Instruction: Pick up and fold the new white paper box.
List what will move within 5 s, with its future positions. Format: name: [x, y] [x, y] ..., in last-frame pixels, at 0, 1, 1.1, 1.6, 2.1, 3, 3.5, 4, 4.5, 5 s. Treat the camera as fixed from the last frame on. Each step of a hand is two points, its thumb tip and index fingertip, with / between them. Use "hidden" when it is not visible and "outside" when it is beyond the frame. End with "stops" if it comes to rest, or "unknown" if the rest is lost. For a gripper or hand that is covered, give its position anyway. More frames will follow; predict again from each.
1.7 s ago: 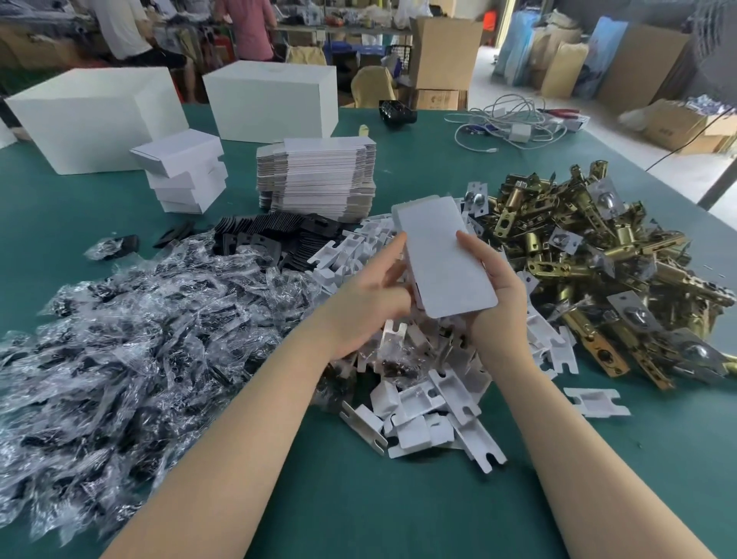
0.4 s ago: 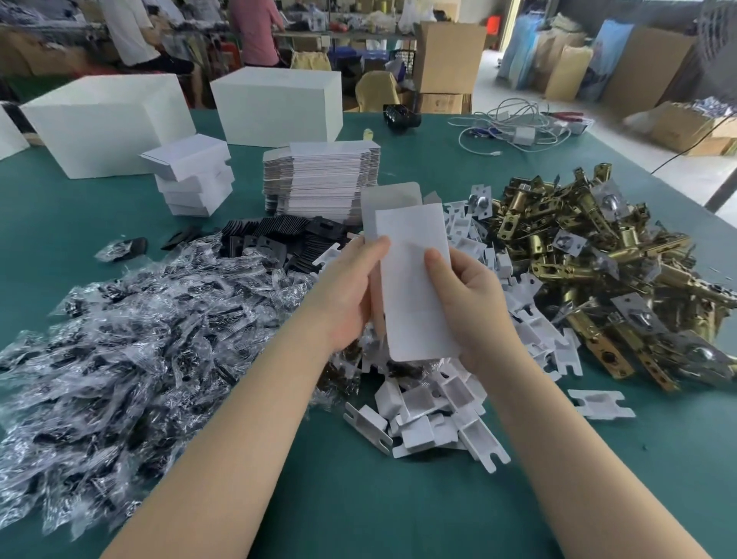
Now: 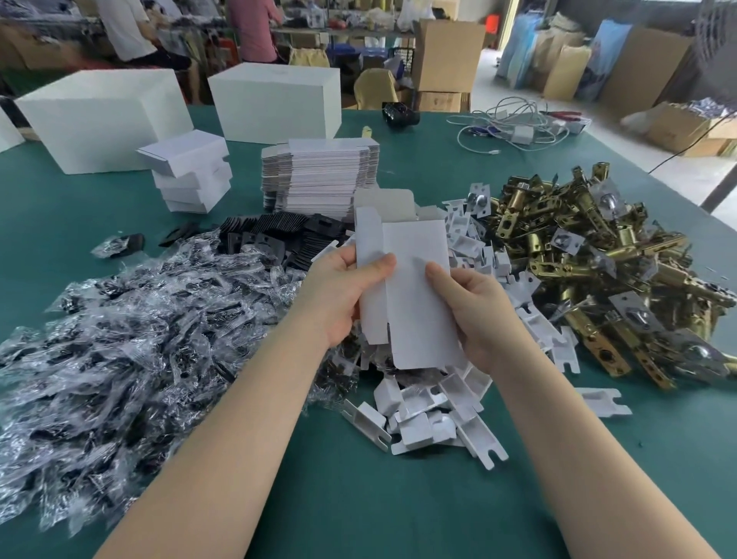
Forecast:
white paper box: [412, 286] [433, 290] [427, 297] [411, 340] [400, 346] [389, 315] [375, 274] [392, 275] [395, 280] [400, 275]
left hand: [393, 259]/[392, 249] [410, 244]/[386, 184] [416, 245]/[400, 197] [391, 250]/[414, 276] [392, 263]/[393, 249] [387, 232]/[384, 238] [381, 175]/[384, 189] [396, 201]/[399, 189] [391, 206]/[398, 202] [408, 237]/[402, 184]
right hand: [424, 265]/[417, 284] [450, 244]/[465, 190] [440, 252]/[451, 202] [438, 247]/[424, 248] [428, 265]/[429, 253] [411, 250]/[409, 236] [405, 213]/[403, 180] [412, 205]/[410, 190] [411, 199]/[406, 195] [420, 188]/[416, 195]

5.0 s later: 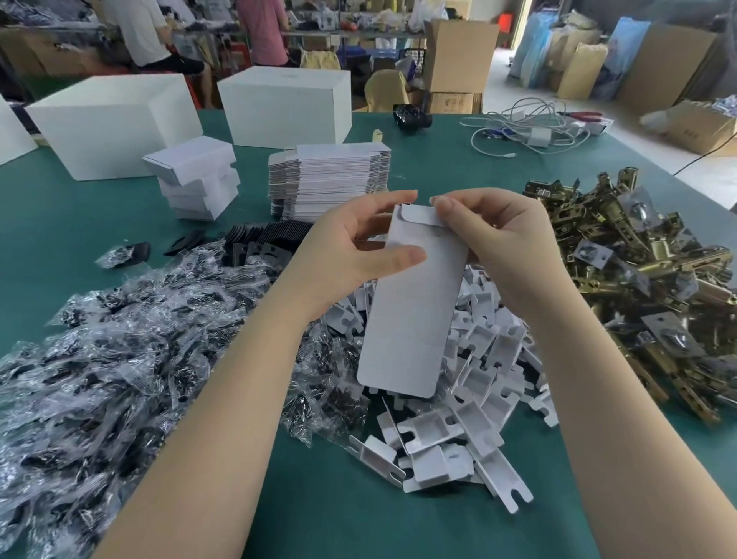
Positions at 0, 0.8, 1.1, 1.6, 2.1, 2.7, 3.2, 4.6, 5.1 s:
white paper box: [412, 294] [424, 290] [416, 287] [396, 269] [409, 267] [407, 276] [408, 274] [418, 281] [415, 248]
left hand: [422, 253]/[416, 195] [439, 266]/[422, 183] [434, 218]/[421, 191] [381, 172]/[382, 175] [396, 193]/[401, 187] [389, 197]/[391, 189] [392, 191]/[392, 180] [421, 223]/[406, 183] [453, 254]/[392, 165]
right hand: [435, 200]/[431, 208] [442, 186]/[456, 195] [437, 203]/[450, 209] [422, 191]/[425, 181] [426, 196]/[435, 191] [433, 200]/[431, 190] [441, 192]/[438, 190] [438, 195]/[436, 186] [435, 188]/[438, 180]

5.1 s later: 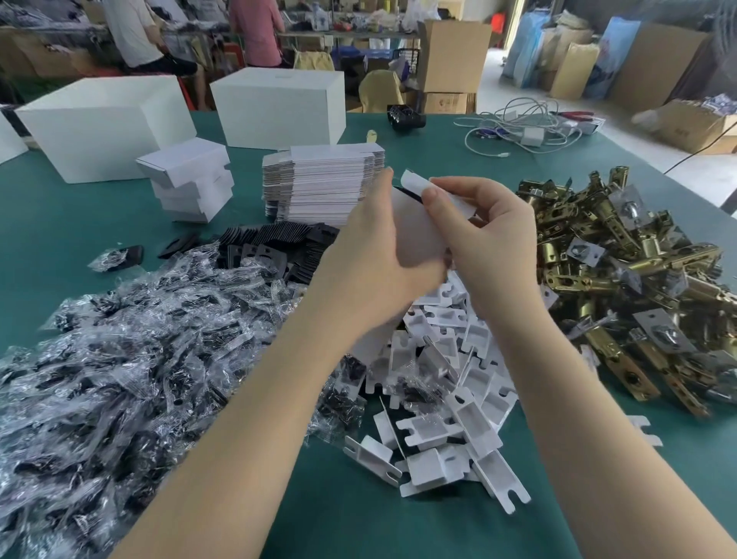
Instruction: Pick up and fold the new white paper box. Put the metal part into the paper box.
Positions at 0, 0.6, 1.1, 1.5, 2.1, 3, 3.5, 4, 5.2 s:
white paper box: [409, 248] [404, 241] [409, 238] [411, 245] [394, 251] [383, 266] [346, 242] [399, 251] [408, 280]
left hand: [446, 254]/[385, 165] [433, 268]/[385, 172] [438, 266]/[389, 163] [443, 270]/[423, 192] [431, 267]/[385, 202] [422, 254]/[368, 193] [329, 172]/[325, 202] [354, 187]/[403, 218] [405, 267]/[383, 240]
right hand: [427, 189]/[431, 181] [410, 195]/[410, 180] [422, 185]/[420, 175] [434, 183]/[432, 172] [420, 196]/[410, 184] [391, 224]/[385, 186] [415, 263]/[376, 183] [392, 236]/[414, 209] [559, 215]/[546, 186]

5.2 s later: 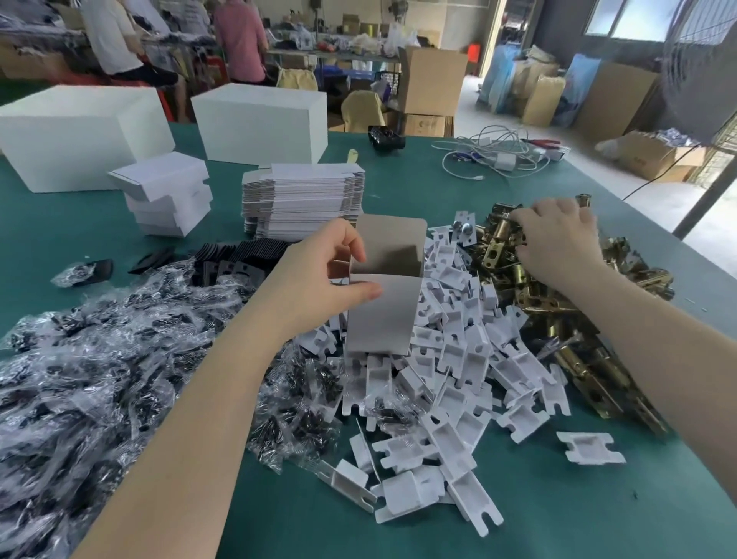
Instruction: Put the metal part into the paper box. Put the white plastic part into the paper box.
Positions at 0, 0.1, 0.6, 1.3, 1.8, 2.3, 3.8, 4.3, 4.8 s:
brass metal door latch: hidden hidden hidden [528, 200] hidden hidden [444, 174] [405, 225] hidden
left hand: [383, 289]/[361, 263] [386, 288]/[362, 262] [385, 287]/[362, 264] [388, 285]/[364, 259] [385, 287]/[364, 263] [385, 286]/[364, 264] [387, 288]/[384, 245] [378, 303]/[380, 248] [383, 301]/[383, 237]
right hand: [529, 239]/[517, 211] [521, 237]/[494, 214] [521, 225]/[507, 213] [555, 184]/[538, 179] [571, 322]/[542, 312] [522, 330]/[505, 330] [486, 146]/[485, 128] [415, 193]/[411, 178] [375, 256]/[374, 257]

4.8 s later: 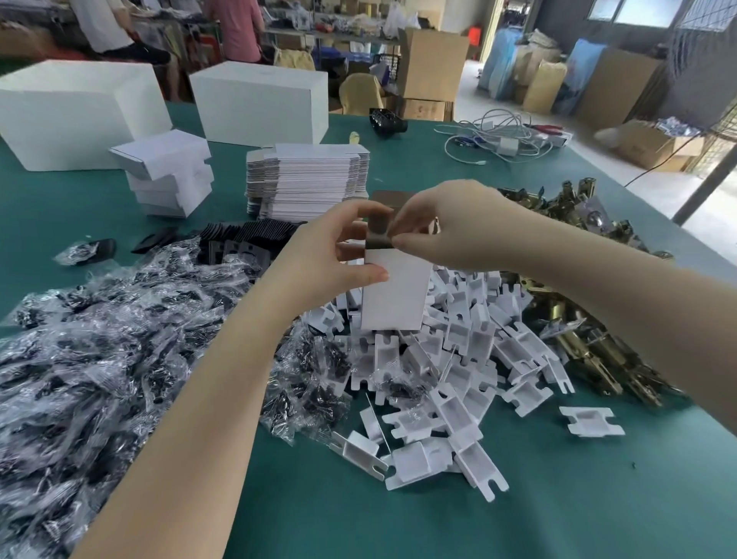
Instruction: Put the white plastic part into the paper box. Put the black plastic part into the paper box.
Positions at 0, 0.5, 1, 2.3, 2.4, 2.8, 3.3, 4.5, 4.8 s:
white plastic bracket: hidden [476, 319] [498, 296] [406, 233] [410, 229] hidden hidden hidden hidden
black plastic plate: hidden hidden hidden hidden hidden hidden hidden [202, 235] [187, 217]
left hand: [391, 278]/[393, 213] [391, 276]/[391, 214] [391, 277]/[392, 214] [392, 278]/[394, 217] [392, 279]/[394, 216] [391, 279]/[392, 218] [388, 265]/[375, 221] [200, 241]/[191, 221] [174, 212]/[179, 215]
right hand: [385, 232]/[384, 235] [446, 327]/[467, 307] [494, 293]/[483, 288] [415, 222]/[402, 226] [419, 218]/[411, 220] [428, 220]/[419, 213] [395, 276]/[424, 226] [394, 296]/[404, 263] [394, 297]/[404, 262]

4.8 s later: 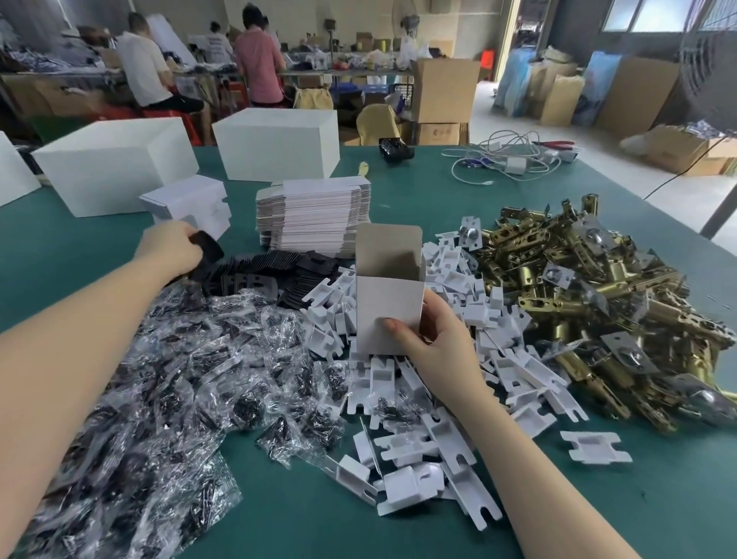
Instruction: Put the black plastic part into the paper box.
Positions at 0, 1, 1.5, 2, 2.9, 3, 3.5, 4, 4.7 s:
black plastic plate: [204, 252] [316, 255] [335, 253] [345, 254] [380, 316] [389, 319] [405, 240] [405, 273] hidden
left hand: [192, 249]/[197, 251] [329, 235]/[327, 235] [325, 252]/[333, 248] [351, 261]/[366, 254] [384, 304]/[412, 279] [388, 304]/[416, 292] [403, 223]/[427, 206] [402, 263]/[411, 265] [387, 255]/[410, 260]

